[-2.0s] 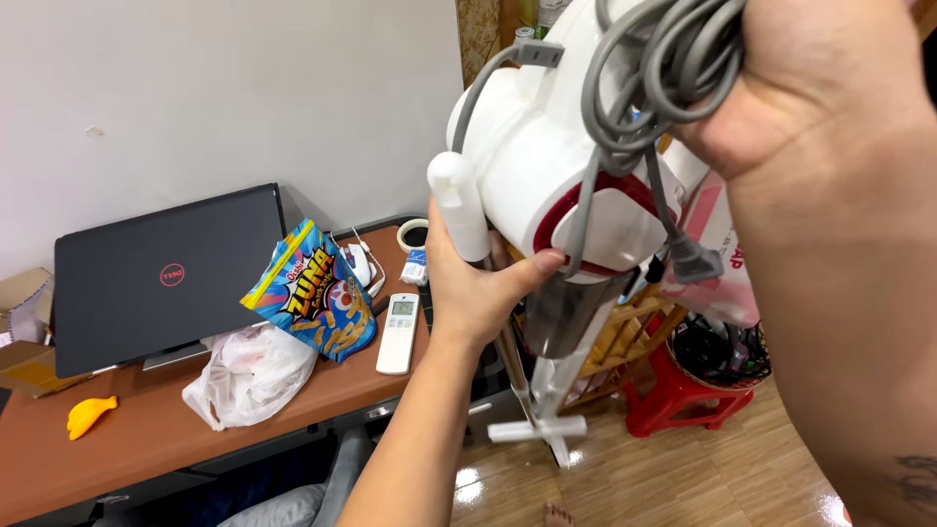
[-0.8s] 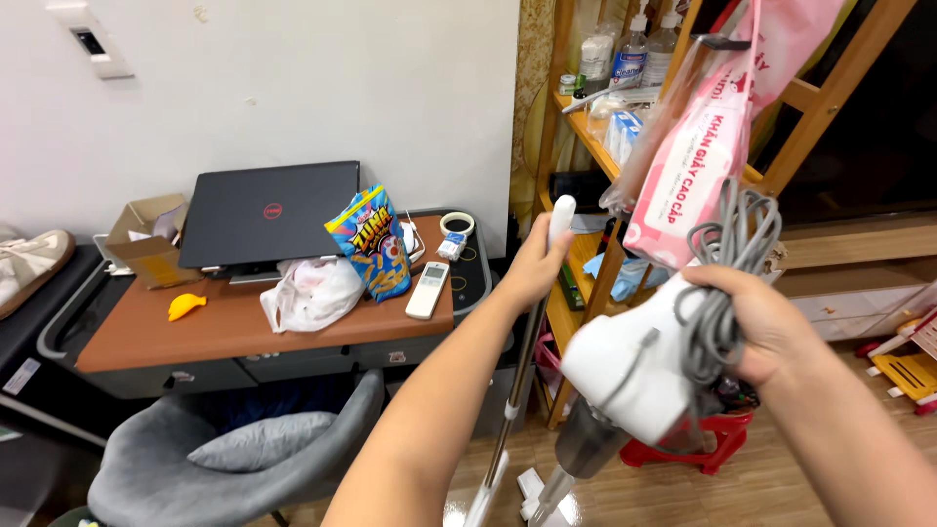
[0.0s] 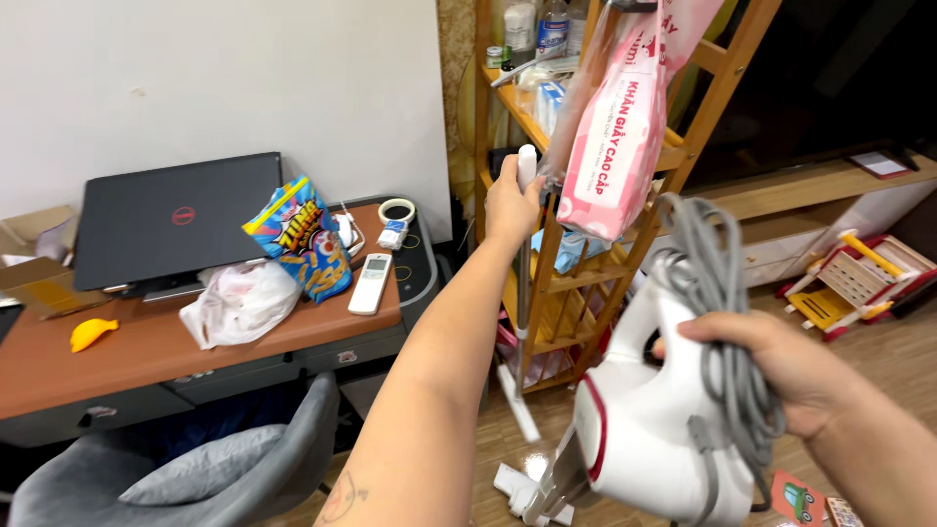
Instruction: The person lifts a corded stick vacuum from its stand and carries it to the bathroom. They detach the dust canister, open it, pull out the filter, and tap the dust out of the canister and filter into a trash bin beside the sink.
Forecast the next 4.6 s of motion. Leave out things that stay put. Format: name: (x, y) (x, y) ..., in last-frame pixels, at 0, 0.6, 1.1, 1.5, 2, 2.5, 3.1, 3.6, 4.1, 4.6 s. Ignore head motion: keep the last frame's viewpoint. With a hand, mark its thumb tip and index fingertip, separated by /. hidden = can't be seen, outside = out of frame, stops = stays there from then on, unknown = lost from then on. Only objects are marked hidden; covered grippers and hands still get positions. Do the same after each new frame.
white and red stick vacuum: (659, 432) (567, 359) (560, 355) (558, 350) (561, 400) outside outside hidden hidden hidden
mop with metal pole and white grip: (523, 293) (473, 255) (463, 261) (445, 216) (445, 216) (445, 216) hidden hidden hidden hidden
coiled gray power cord: (725, 322) (601, 294) (607, 291) (596, 293) (551, 329) (476, 441) outside hidden hidden hidden
translucent gray dust canister: (568, 468) hidden hidden hidden hidden hidden outside hidden hidden hidden
left hand: (544, 174)/(527, 158) (485, 192)/(473, 180) (461, 219)/(457, 209) (492, 225)/(493, 221) (501, 342)/(522, 270) (406, 459)/(380, 434) unknown
right hand: (689, 330)/(666, 345) (579, 304)/(575, 315) (582, 304)/(578, 314) (569, 303)/(569, 317) (504, 330)/(502, 340) (392, 507)/(388, 466) outside unknown

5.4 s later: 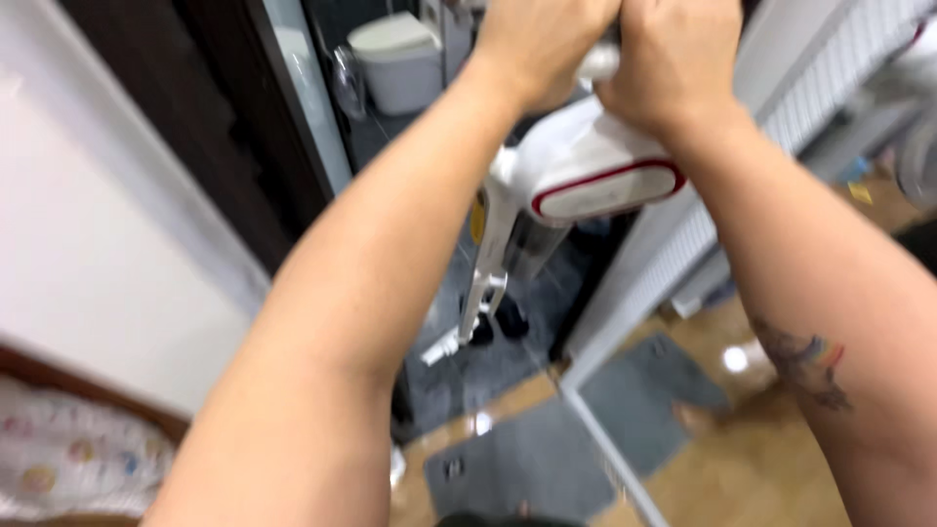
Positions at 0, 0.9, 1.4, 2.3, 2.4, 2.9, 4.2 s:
white and red stick vacuum: (589, 168) (513, 83) (545, 55) (538, 51) (539, 50) (525, 42) (518, 46)
coiled gray power cord: hidden outside outside (507, 4) (508, 3) (534, 4) outside
translucent gray dust canister: (534, 249) (484, 126) hidden hidden hidden hidden (509, 75)
left hand: (565, 42)/outside (501, 10)/outside outside (535, 16)/outside (535, 17)/outside (521, 23)/(521, 11) (508, 22)/(501, 8)
right hand: (620, 58)/(629, 25) (527, 23)/(530, 5) (565, 14)/outside (552, 21)/outside (551, 20)/outside (538, 22)/outside (516, 22)/outside

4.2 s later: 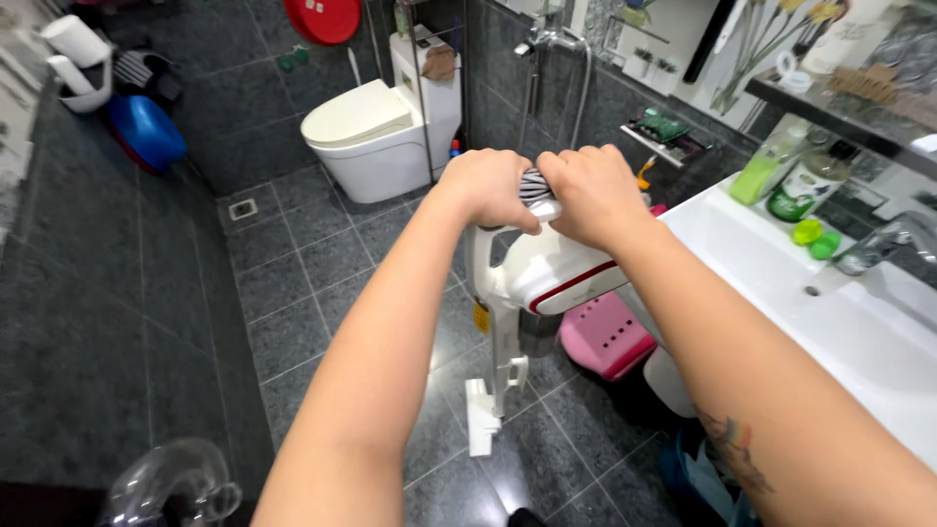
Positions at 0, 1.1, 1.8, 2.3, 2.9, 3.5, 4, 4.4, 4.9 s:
white and red stick vacuum: (553, 274) (517, 263) (375, 233) (413, 209) (510, 196) (545, 212) (549, 213) (554, 206) (541, 191)
coiled gray power cord: (534, 186) (437, 183) (269, 185) (337, 81) (745, 147) (726, 320) (687, 326) (679, 300) (679, 300)
translucent gray dust canister: (539, 334) (512, 320) (387, 281) (417, 269) (501, 249) (516, 256) (529, 262) (538, 266) (536, 253)
left hand: (531, 236)/(515, 194) (385, 208)/(451, 200) (232, 265)/(297, 234) (279, 220)/(346, 213) (396, 152)/(448, 173) (449, 148)/(486, 180) (468, 150)/(490, 173) (476, 144)/(497, 170) (472, 132)/(480, 137)
right hand: (544, 220)/(551, 182) (514, 222)/(504, 183) (342, 222)/(332, 171) (379, 125)/(373, 112) (737, 173)/(733, 179) (725, 322)/(716, 325) (706, 326)/(689, 339) (694, 248)/(713, 248) (554, 150)/(566, 120)

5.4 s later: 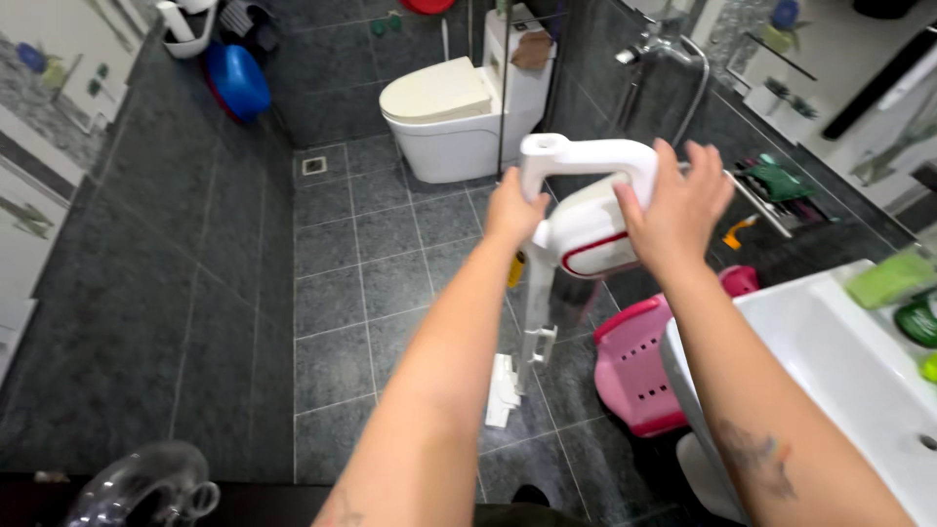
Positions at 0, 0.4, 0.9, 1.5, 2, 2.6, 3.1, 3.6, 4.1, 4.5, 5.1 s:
white and red stick vacuum: (589, 222) (612, 221) (625, 236) (623, 239) (623, 240) (625, 243) (627, 243) (616, 234) (622, 231) (613, 230) (612, 228)
translucent gray dust canister: (575, 300) (573, 296) (584, 324) (579, 328) (578, 328) (577, 332) (578, 331) (573, 321) (577, 321) stops
left hand: (547, 198)/(526, 177) (546, 202)/(527, 183) (552, 208)/(544, 203) (543, 210)/(539, 206) (542, 213)/(538, 209) (543, 219)/(539, 210) (546, 220)/(541, 210) (539, 209)/(531, 194) (542, 211)/(533, 192) (537, 209)/(527, 191) (533, 208)/(524, 191)
right hand: (619, 190)/(662, 147) (630, 307)/(640, 309) (608, 312)/(585, 341) (596, 308)/(576, 331) (590, 303)/(568, 318) (591, 303)/(571, 317) (594, 306)/(572, 319) (591, 294)/(567, 303) (588, 295)/(560, 312) (590, 294)/(559, 310) (592, 290)/(572, 298)

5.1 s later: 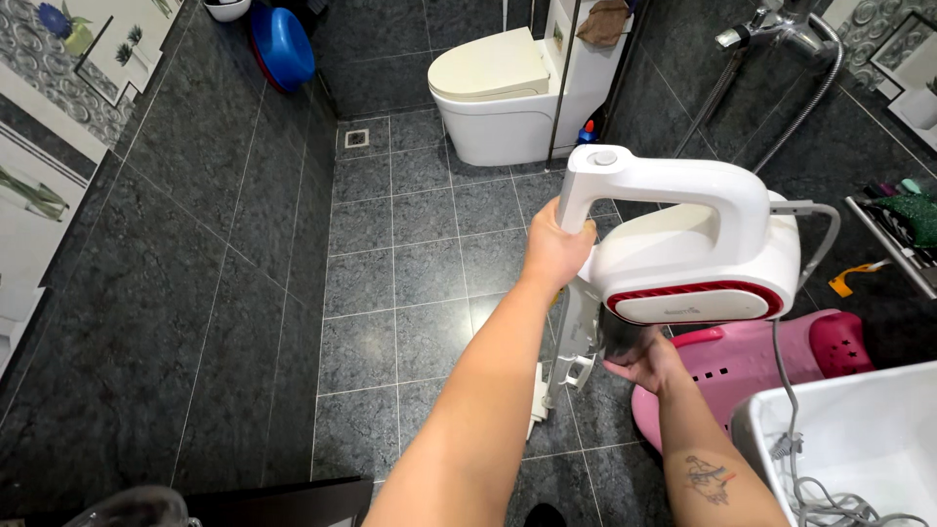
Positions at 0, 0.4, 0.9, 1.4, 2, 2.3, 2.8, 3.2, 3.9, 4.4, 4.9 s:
white and red stick vacuum: (688, 261) (686, 254) (678, 258) (705, 273) (738, 277) (830, 327) outside outside outside (918, 465) (897, 452)
translucent gray dust canister: (627, 340) (624, 336) (656, 347) (675, 360) (667, 393) (682, 455) (712, 512) (719, 507) (716, 498) (714, 494) (710, 430)
white-capped filter insert: hidden hidden hidden hidden (686, 363) (699, 434) (731, 495) (736, 491) (729, 484) (728, 479) (735, 411)
left hand: (591, 225)/(581, 201) (593, 220)/(584, 193) (590, 221)/(579, 198) (616, 224)/(607, 201) (642, 228)/(634, 210) (718, 255)/(700, 239) (826, 303)/(805, 285) (863, 319)/(846, 297) (847, 350)/(854, 323) (841, 354)/(840, 318) (753, 315)/(729, 256)
right hand: (646, 314)/(621, 319) (637, 335)/(645, 308) (631, 344)/(660, 296) (649, 354)/(685, 303) (649, 400)/(697, 356) (658, 465)/(721, 421) (679, 522)/(753, 482) (683, 518)/(767, 478) (681, 516)/(759, 468) (679, 509)/(758, 462) (685, 445)/(747, 395)

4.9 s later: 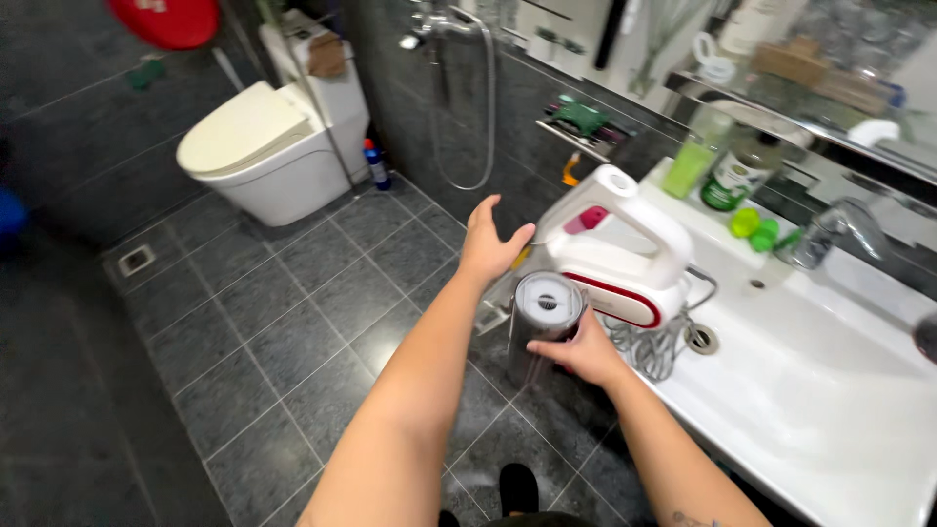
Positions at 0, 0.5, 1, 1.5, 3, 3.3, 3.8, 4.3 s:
translucent gray dust canister: (542, 325) (418, 286) (380, 323) (375, 337) (386, 322) stops
white-capped filter insert: (548, 302) (413, 258) (380, 277) (375, 295) (381, 286) (374, 285) (368, 269) (369, 254)
left hand: (526, 231)/(492, 198) (438, 324)/(392, 270) (407, 339)/(358, 295) (404, 358)/(360, 305) (413, 349)/(368, 283) (412, 347)/(368, 284) (406, 348)/(362, 286) (404, 350)/(359, 290)
right hand: (531, 346)/(550, 286) (413, 311)/(419, 247) (390, 275)/(386, 266) (381, 295)/(379, 290) (389, 281)/(394, 280) (378, 278)/(381, 273) (371, 251)/(376, 248) (375, 234)/(379, 229)

